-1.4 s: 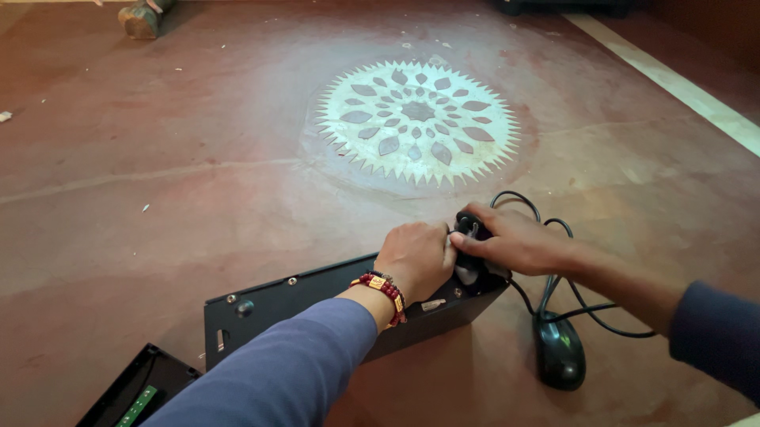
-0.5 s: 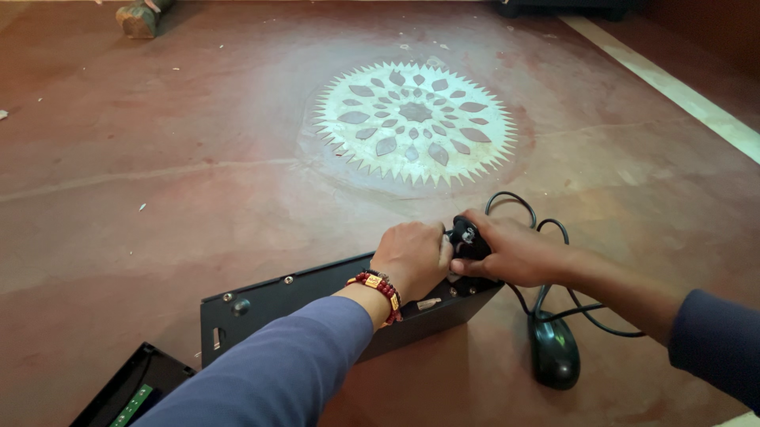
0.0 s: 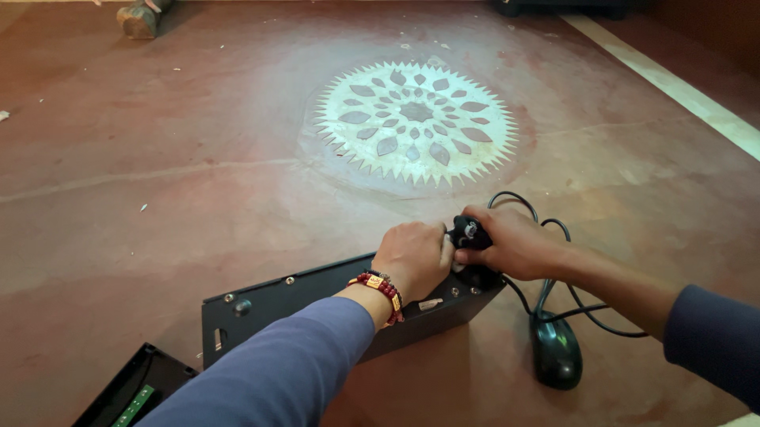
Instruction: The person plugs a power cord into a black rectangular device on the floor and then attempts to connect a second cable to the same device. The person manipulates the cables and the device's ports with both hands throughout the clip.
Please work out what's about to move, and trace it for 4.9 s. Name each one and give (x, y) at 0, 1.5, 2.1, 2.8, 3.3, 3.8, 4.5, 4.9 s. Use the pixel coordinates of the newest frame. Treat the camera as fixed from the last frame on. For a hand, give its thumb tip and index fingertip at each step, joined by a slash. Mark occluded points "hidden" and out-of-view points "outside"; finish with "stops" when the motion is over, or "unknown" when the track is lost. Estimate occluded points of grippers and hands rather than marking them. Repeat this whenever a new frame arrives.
black and grey cloth: (470, 238) (480, 223) (482, 222) (484, 221) (486, 229) (486, 232) (495, 241) (507, 267)
left hand: (451, 240)/(436, 249) (451, 236)/(439, 247) (459, 245)/(437, 250) (457, 246)/(437, 248) (460, 248)/(438, 250) (462, 252)/(436, 248) (462, 249)/(436, 248) (464, 251)/(441, 234)
right hand: (458, 258)/(466, 222) (462, 233)/(475, 235) (463, 231)/(476, 230) (468, 230)/(483, 204) (470, 233)/(477, 244) (469, 239)/(484, 253) (479, 250)/(488, 249) (515, 275)/(479, 257)

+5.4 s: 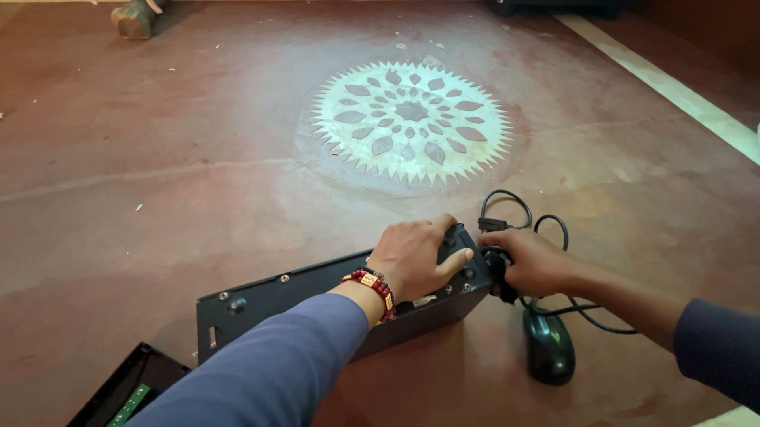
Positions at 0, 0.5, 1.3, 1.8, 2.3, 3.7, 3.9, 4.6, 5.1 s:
black and grey cloth: (499, 268) (501, 273) (501, 225) (463, 234) (459, 238) (465, 238) stops
right hand: (500, 275)/(473, 255) (518, 274)/(480, 252) (499, 235)/(495, 204) (463, 241)/(453, 210) (460, 236)/(442, 207) (473, 246)/(459, 230) (470, 244)/(460, 228) (475, 245)/(461, 229) (476, 253)/(459, 236)

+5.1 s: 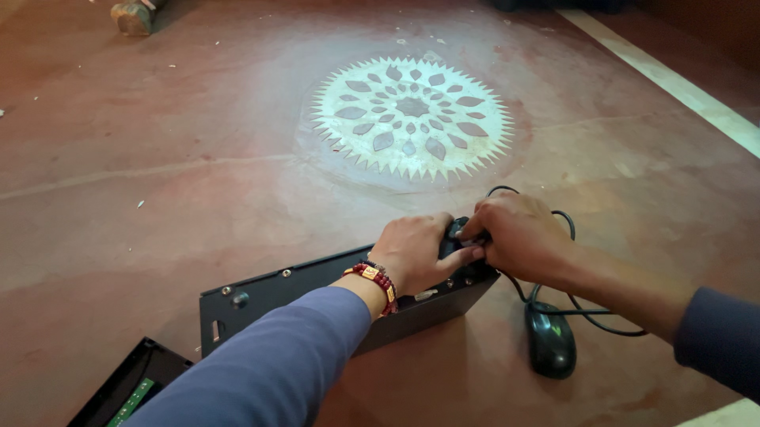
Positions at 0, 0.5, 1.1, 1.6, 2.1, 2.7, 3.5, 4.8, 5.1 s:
black and grey cloth: (468, 237) (471, 231) (488, 233) (489, 242) (483, 230) (479, 235) (487, 237) (480, 230) (480, 230)
left hand: (479, 252)/(445, 238) (474, 250)/(446, 234) (467, 254)/(444, 239) stops
right hand: (476, 250)/(459, 232) (475, 241)/(464, 224) (475, 251)/(478, 230) (474, 262)/(474, 233) (469, 249)/(470, 225) (470, 253)/(467, 231) (474, 253)/(474, 230) (469, 247)/(465, 227) (470, 247)/(465, 226)

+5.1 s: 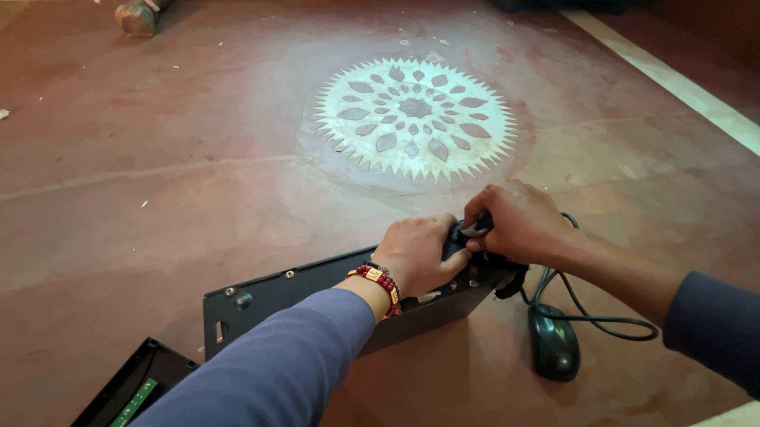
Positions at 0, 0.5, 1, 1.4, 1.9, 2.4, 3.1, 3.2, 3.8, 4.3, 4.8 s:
black and grey cloth: (482, 230) (482, 229) (482, 230) (482, 230) (482, 230) (481, 229) (481, 234) (485, 239) (488, 209) (461, 217) (470, 225)
left hand: (465, 254)/(450, 235) (465, 255)/(450, 236) (465, 252)/(449, 235) (465, 253)/(449, 235) (466, 253)/(449, 235) (465, 253)/(449, 236) (468, 251)/(447, 237) (465, 253)/(447, 238) (466, 255)/(447, 240) (448, 245)/(434, 254) (450, 242)/(439, 245)
right hand: (472, 247)/(467, 226) (473, 247)/(468, 228) (473, 247)/(469, 227) (473, 246)/(467, 227) (473, 247)/(468, 228) (474, 246)/(467, 226) (474, 250)/(469, 230) (475, 254)/(472, 232) (471, 196)/(475, 183) (450, 214)/(449, 200) (459, 215)/(466, 227)

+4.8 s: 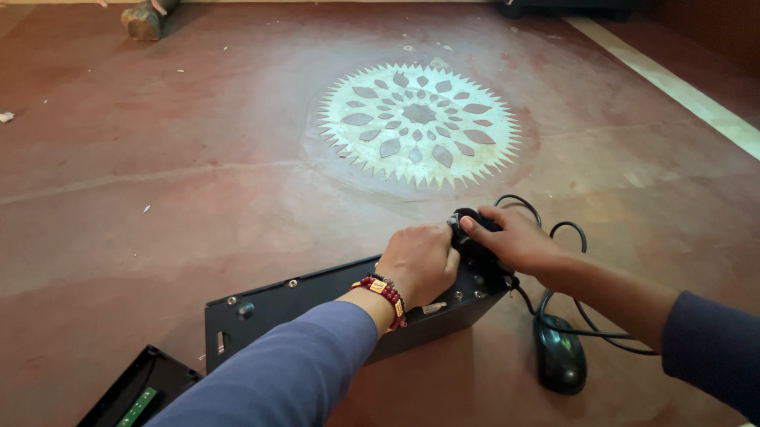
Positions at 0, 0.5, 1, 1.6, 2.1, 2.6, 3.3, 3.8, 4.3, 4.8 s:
black and grey cloth: (473, 231) (478, 231) (482, 227) (484, 240) (487, 236) (491, 236) (562, 331) (604, 309) (592, 300) (576, 338)
black power cord with plug: (563, 243) (563, 243) (563, 243) (563, 243) (563, 243) (563, 243) (553, 250) (534, 235) stops
left hand: (453, 249)/(442, 252) (453, 250)/(443, 248) (453, 243)/(444, 248) (457, 242)/(444, 247) (458, 242)/(446, 247) (459, 243)/(446, 246) (515, 291)/(511, 289) (553, 313)/(556, 295) (553, 324)/(555, 311) (556, 354)/(530, 307)
right hand: (462, 222)/(468, 233) (467, 244)/(480, 226) (477, 234)/(485, 213) (466, 255)/(472, 257) (472, 252)/(485, 256) (481, 257)/(484, 249) (570, 360)/(579, 350) (579, 320)/(584, 304) (571, 308)/(581, 289) (558, 327)/(557, 311)

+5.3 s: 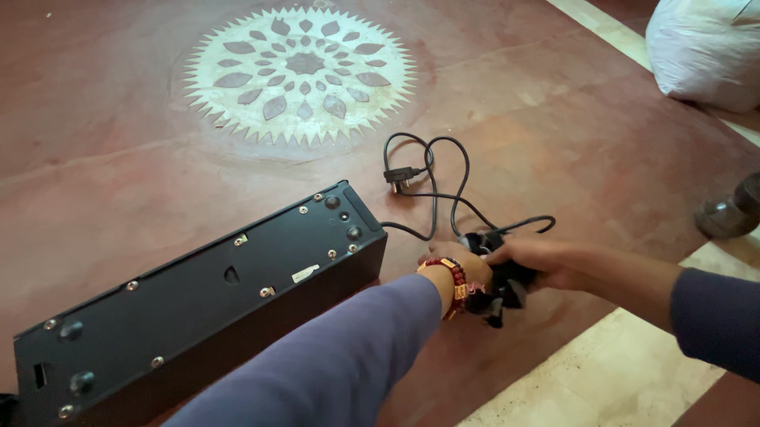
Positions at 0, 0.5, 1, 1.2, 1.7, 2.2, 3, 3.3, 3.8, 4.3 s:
black and grey cloth: (502, 273) (524, 254) (434, 180) (398, 175) (371, 173) (363, 176) (351, 194) (356, 197) (365, 193) (376, 222)
black computer mouse: (479, 301) (494, 292) (367, 156) (320, 176) (296, 189) (289, 205) (294, 232) (295, 236) (321, 244) (316, 204)
left hand: (486, 287)/(459, 272) (514, 284)/(492, 267) (413, 186)/(365, 134) (385, 200)/(327, 133) (366, 207)/(318, 146) (365, 217)/(337, 177) (376, 225)/(346, 188) (376, 225)/(340, 171) (345, 201)/(340, 199) (341, 203)/(334, 171)
right hand: (488, 259)/(486, 267) (514, 207)/(506, 253) (424, 164)/(418, 177) (386, 170)/(385, 145) (358, 170)/(370, 160) (352, 176)/(359, 161) (356, 190)/(345, 181) (366, 189)/(355, 180) (357, 189)/(365, 174) (383, 227)/(371, 209)

